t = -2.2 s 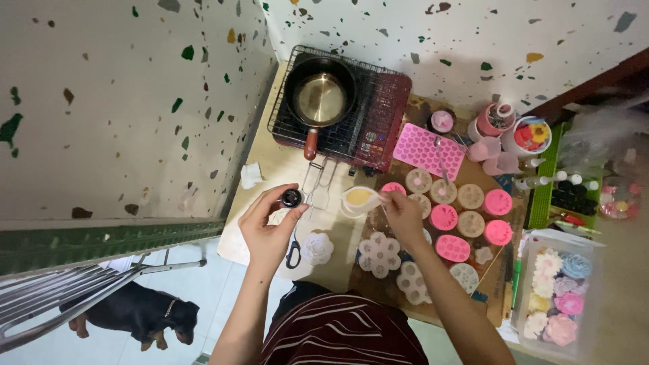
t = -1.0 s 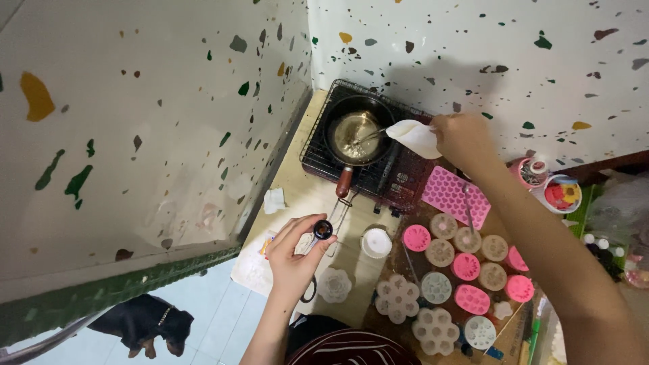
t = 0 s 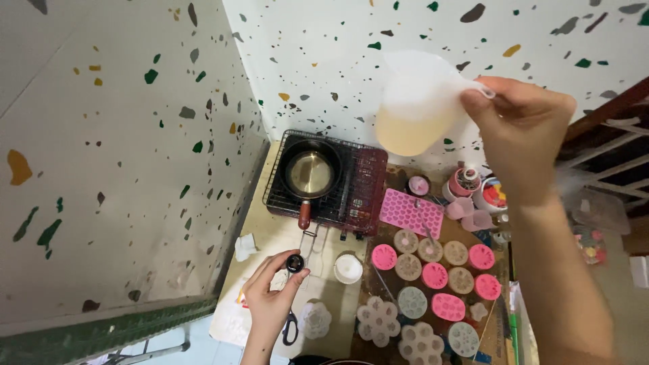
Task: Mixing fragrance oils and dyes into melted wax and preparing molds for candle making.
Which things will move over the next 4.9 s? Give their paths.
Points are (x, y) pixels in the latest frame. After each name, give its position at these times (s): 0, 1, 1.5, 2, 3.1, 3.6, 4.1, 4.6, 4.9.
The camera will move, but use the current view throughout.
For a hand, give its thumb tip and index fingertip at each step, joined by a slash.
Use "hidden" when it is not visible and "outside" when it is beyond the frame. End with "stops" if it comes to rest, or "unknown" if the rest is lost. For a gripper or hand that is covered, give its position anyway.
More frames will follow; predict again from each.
small dark glass bottle: (294, 265) (292, 300) (303, 299) (298, 310) (310, 359) outside outside (247, 353) (236, 301)
translucent plastic measuring cup: (418, 104) (360, 256) (357, 261) (359, 271) stops
left hand: (306, 271)/(295, 253) (307, 302)/(292, 284) (319, 301)/(302, 284) (313, 312)/(299, 295) (320, 363)/(310, 349) outside/(306, 361) outside (262, 356)/(247, 334) (251, 308)/(237, 286)
right hand: (466, 93)/(469, 87) (374, 260)/(374, 254) (371, 267)/(372, 261) (390, 293)/(394, 280) (368, 311)/(367, 289) (366, 304)/(364, 280) (352, 292)/(351, 285) (304, 220)/(304, 219) (300, 211)/(304, 218)

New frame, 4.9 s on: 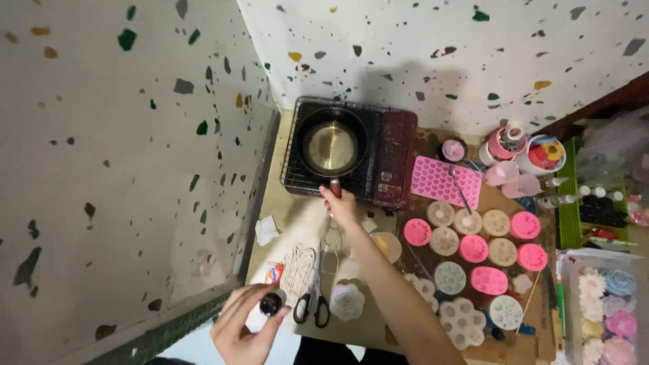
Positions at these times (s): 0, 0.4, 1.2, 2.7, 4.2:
small dark glass bottle: (272, 303) (276, 287) (325, 287) (310, 288) (412, 302)
black saucepan with wooden handle: (332, 143) (374, 167) (434, 240) (349, 147) (367, 172)
clear plastic pipette: (418, 262) (418, 262) (418, 262) (418, 262) (521, 302)
left hand: (288, 308)/(271, 287) (294, 287)/(279, 270) (337, 294)/(327, 274) (325, 295)/(316, 273) (417, 313)/(410, 291)
right hand: (321, 190)/(327, 197) (375, 228)/(377, 230) (437, 297)/(445, 302) (338, 198)/(343, 205) (510, 336)/(511, 322)

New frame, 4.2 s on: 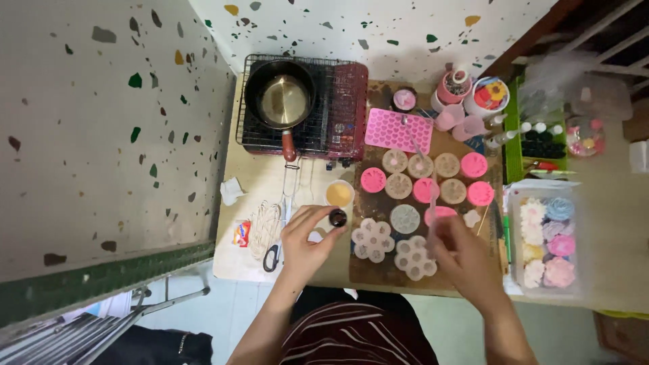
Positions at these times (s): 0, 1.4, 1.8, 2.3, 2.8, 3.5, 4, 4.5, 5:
small dark glass bottle: (336, 218) (397, 236) (401, 236) (399, 236) (395, 235) (382, 229) (366, 222) (335, 210) (321, 201)
clear plastic pipette: (433, 208) (455, 248) (447, 241) (444, 239) (438, 239) (421, 229) (435, 209) (409, 186) (368, 195)
left hand: (342, 228)/(333, 208) (397, 247)/(394, 224) (402, 249)/(398, 226) (402, 249)/(397, 225) (397, 247)/(393, 224) (388, 243)/(380, 219) (370, 234)/(362, 212) (341, 219)/(332, 201) (329, 211)/(318, 193)
right hand: (430, 242)/(433, 231) (484, 231)/(486, 224) (457, 228)/(460, 221) (447, 233)/(452, 222) (440, 233)/(447, 222) (425, 226)/(432, 212) (467, 191)/(459, 187) (462, 167)/(448, 169) (383, 188)/(383, 186)

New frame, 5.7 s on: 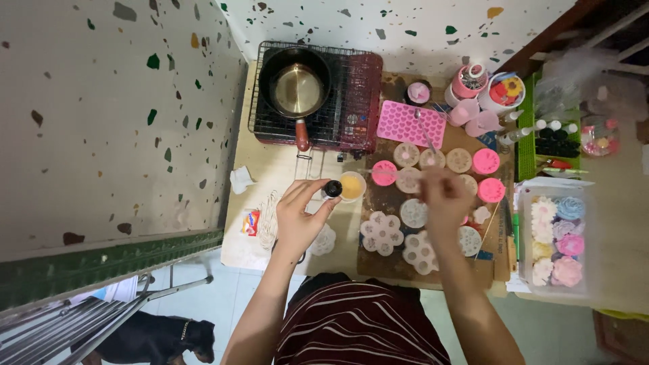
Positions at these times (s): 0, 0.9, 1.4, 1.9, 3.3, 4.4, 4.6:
small dark glass bottle: (332, 189) (354, 203) (353, 203) (353, 203) (350, 197) (335, 190) (334, 191)
clear plastic pipette: (398, 174) (377, 199) (378, 198) (379, 197) (405, 185) (377, 184) (377, 184)
left hand: (337, 200)/(328, 181) (355, 214)/(349, 194) (356, 215)/(349, 194) (357, 215)/(349, 194) (353, 207)/(347, 189) (339, 200)/(333, 184) (339, 199)/(332, 184)
right hand: (432, 174)/(426, 173) (386, 190)/(392, 185) (380, 193)/(391, 182) (380, 190)/(392, 182) (426, 176)/(425, 169) (391, 179)/(392, 178) (389, 179)/(388, 178)

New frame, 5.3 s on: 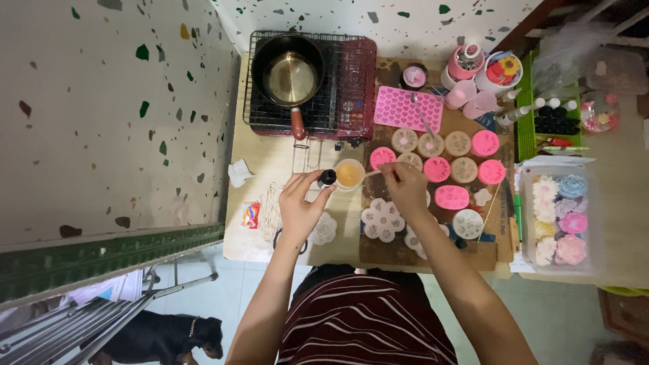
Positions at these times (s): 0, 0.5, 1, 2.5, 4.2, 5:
small dark glass bottle: (327, 178) (323, 179) (324, 179) (323, 179) (383, 156) outside
clear plastic pipette: (372, 173) (371, 173) (371, 173) (370, 174) (446, 138) hidden
left hand: (332, 187)/(323, 172) (329, 187)/(320, 172) (329, 188)/(320, 172) (329, 187)/(319, 173) (389, 164)/(372, 152) outside
right hand: (383, 167)/(386, 166) (378, 168)/(380, 166) (379, 168)/(381, 167) (377, 173)/(383, 169) (488, 110)/(496, 114) unknown

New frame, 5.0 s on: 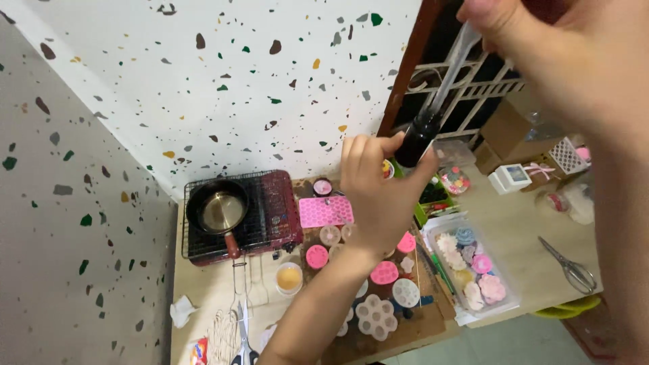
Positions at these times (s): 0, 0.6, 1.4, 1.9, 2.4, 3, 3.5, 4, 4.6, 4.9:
small dark glass bottle: (416, 140) (403, 157) (393, 163) (388, 162) (386, 163) (385, 165) (363, 158) (323, 174) (254, 273) (251, 287)
clear plastic pipette: (452, 69) (436, 88) (426, 95) (418, 93) (414, 95) (422, 92) (417, 76) (391, 105) (336, 253) (322, 267)
left hand: (425, 148)/(401, 145) (411, 165)/(388, 162) (406, 171)/(381, 166) (398, 169)/(375, 168) (394, 170)/(375, 166) (393, 171)/(373, 169) (371, 163)/(351, 164) (334, 178)/(311, 179) (265, 274)/(247, 269) (264, 288)/(246, 283)
right hand: (474, 1)/(476, 10) (441, 34)/(468, 55) (430, 44)/(448, 60) (421, 41)/(442, 57) (418, 44)/(438, 65) (438, 33)/(444, 50) outside/(452, 19) (436, 55)/(423, 75) (351, 245)/(351, 250) (335, 258)/(337, 258)

